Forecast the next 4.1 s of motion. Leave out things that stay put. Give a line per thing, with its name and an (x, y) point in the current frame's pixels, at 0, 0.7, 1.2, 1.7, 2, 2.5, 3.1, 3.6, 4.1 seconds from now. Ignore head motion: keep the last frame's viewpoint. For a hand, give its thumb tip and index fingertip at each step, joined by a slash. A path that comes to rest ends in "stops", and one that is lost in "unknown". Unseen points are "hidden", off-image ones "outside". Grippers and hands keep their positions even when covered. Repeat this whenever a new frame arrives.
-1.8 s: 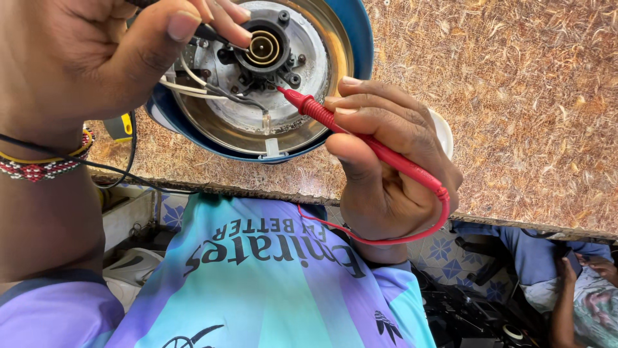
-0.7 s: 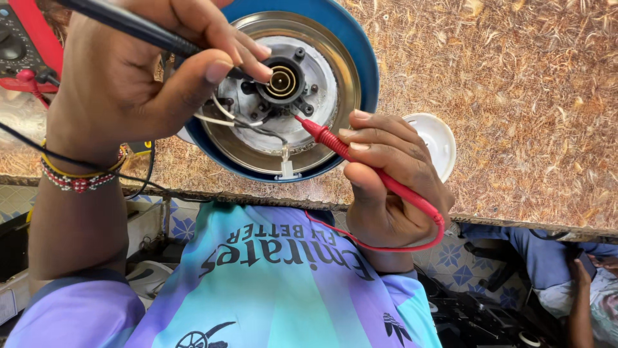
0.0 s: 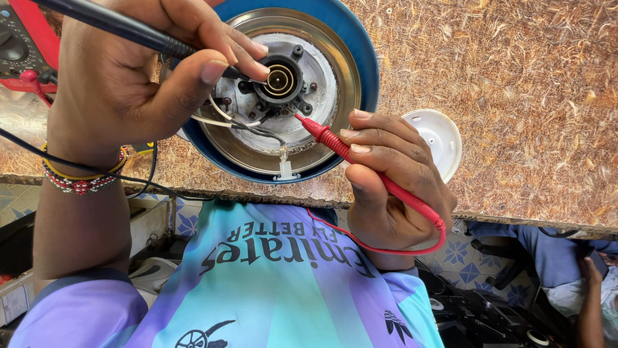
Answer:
blue electric kettle: (276, 89) (280, 94) (285, 95) (286, 93) (288, 92) (288, 103) (290, 125) (300, 143) (270, 149)
red multimeter probe: (373, 171) (377, 178) (380, 179) (380, 177) (381, 177) (382, 182) (381, 202) (383, 212) (407, 146)
black multimeter probe: (140, 32) (132, 61) (135, 69) (143, 72) (140, 71) (151, 95) (175, 138) (19, 138) (78, 180)
left hand: (224, 48)/(229, 55) (242, 88)/(256, 75) (241, 91)/(260, 83) (252, 92)/(266, 79) (252, 92)/(262, 74) (259, 105)/(266, 90) (255, 137)/(261, 121) (34, 136)/(98, 104) (98, 154)/(117, 146)
right hand: (360, 166)/(359, 154) (370, 177)/(367, 165) (376, 182)/(370, 167) (379, 181)/(373, 168) (378, 180)/(373, 168) (384, 189)/(377, 175) (385, 213)/(381, 196) (437, 241)/(399, 209) (405, 205)/(403, 151)

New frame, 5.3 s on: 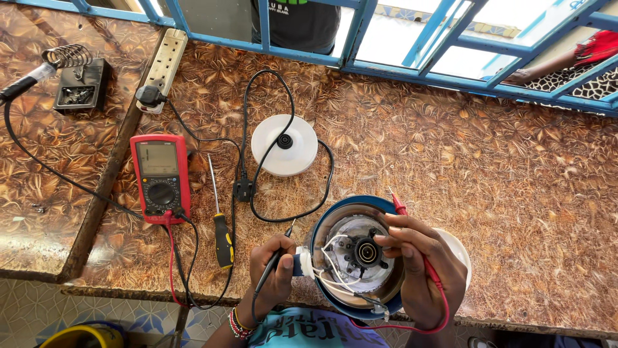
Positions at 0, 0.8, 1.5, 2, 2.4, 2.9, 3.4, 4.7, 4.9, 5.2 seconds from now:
blue electric kettle: (361, 257) (361, 250) (363, 252) (363, 252) (366, 259) (366, 257) (367, 258) (363, 227) stops
red multimeter probe: (417, 244) (414, 239) (414, 241) (414, 239) (460, 248) (445, 303) (437, 276) (437, 238) (429, 236) (422, 237)
black multimeter probe: (272, 261) (275, 255) (275, 256) (275, 256) (277, 257) (277, 256) (278, 254) (275, 241) stops
left hand: (290, 257)/(293, 261) (288, 255)/(293, 259) (287, 256)/(293, 260) (286, 256)/(293, 259) (285, 261)/(294, 259) (286, 256)/(295, 256) (286, 257)/(296, 256) (282, 234)/(292, 241) (280, 232)/(291, 241) (276, 229)/(292, 238)
right hand: (410, 244)/(394, 235) (410, 239)/(396, 230) (408, 243)/(395, 235) (409, 243)/(395, 236) (447, 267)/(447, 258) (466, 328)/(426, 291) (422, 274)/(417, 267) (393, 255)/(415, 239) (390, 258)/(404, 242) (388, 257)/(398, 244)

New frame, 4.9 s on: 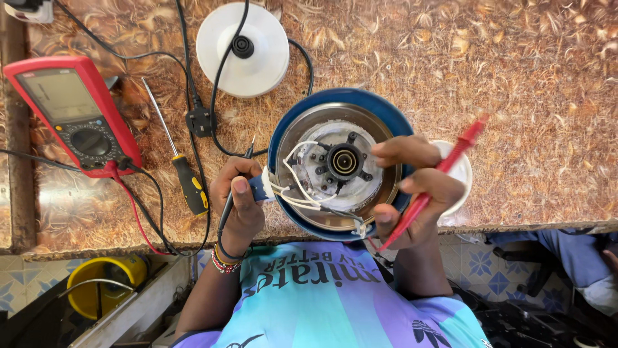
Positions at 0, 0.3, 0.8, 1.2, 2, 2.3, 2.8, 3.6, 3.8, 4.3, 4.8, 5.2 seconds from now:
blue electric kettle: (342, 164) (341, 167) (341, 167) (342, 167) (342, 167) (343, 167) (339, 165) (342, 168) (346, 172) (346, 175) stops
red multimeter probe: (436, 178) (426, 178) (428, 177) (429, 181) (427, 181) (429, 181) (429, 179) (431, 182) (435, 190) (434, 195) stops
right hand: (381, 214)/(400, 186) (378, 212)/(393, 187) (380, 212)/(393, 187) (382, 211)/(395, 190) (381, 211)/(394, 192) (381, 210)/(395, 191) (383, 208)/(397, 191) (401, 220)/(395, 196) (408, 226)/(397, 206) (408, 229)/(396, 211) stops

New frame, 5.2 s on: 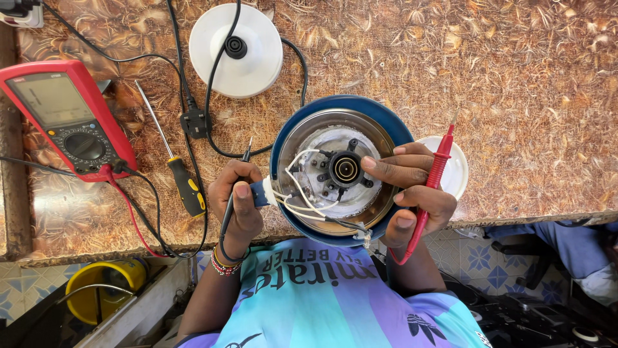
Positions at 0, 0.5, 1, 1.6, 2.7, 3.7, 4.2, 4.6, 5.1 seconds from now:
left hand: (237, 178)/(260, 180) (239, 179)/(261, 183) (241, 183)/(261, 186) (246, 189)/(262, 187) (243, 183)/(262, 185) stops

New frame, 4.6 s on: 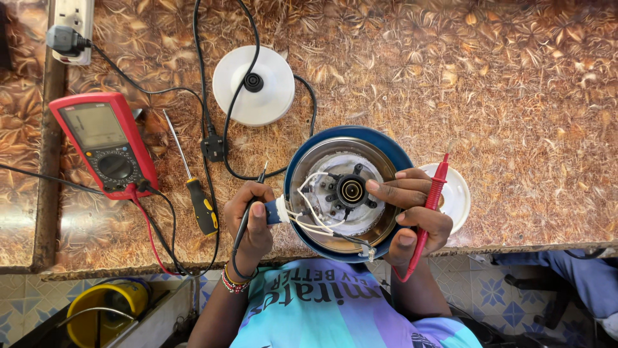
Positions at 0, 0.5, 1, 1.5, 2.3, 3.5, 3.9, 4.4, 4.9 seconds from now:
red multimeter probe: (429, 211) (431, 212) (430, 210) (427, 209) (429, 211) (432, 211) (446, 208) (428, 211) (437, 213)
right hand: (407, 243)/(398, 223) (409, 240)/(400, 221) (409, 238)/(400, 219) (408, 238)/(395, 225) (408, 240)/(396, 223) (410, 240)/(400, 221) (399, 237)/(410, 219) (398, 235)/(395, 226) (409, 234)/(396, 232)

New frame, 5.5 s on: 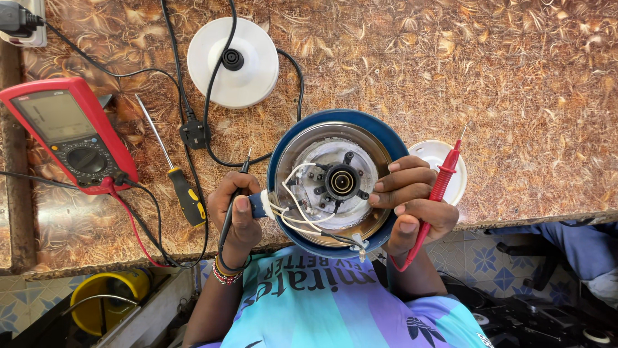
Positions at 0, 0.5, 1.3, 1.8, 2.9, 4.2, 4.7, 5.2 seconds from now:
red multimeter probe: (434, 201) (434, 200) (435, 201) (434, 199) (472, 299) outside outside (474, 338)
left hand: (234, 193)/(257, 192) (235, 194)/(259, 193) (238, 196)/(259, 192) (236, 194)/(259, 192) (241, 205)/(262, 195) (245, 209)/(262, 195) stops
right hand: (405, 225)/(391, 220) (405, 225)/(391, 221) (406, 227)/(389, 223) (405, 226)/(390, 223) outside/(421, 326) outside outside outside

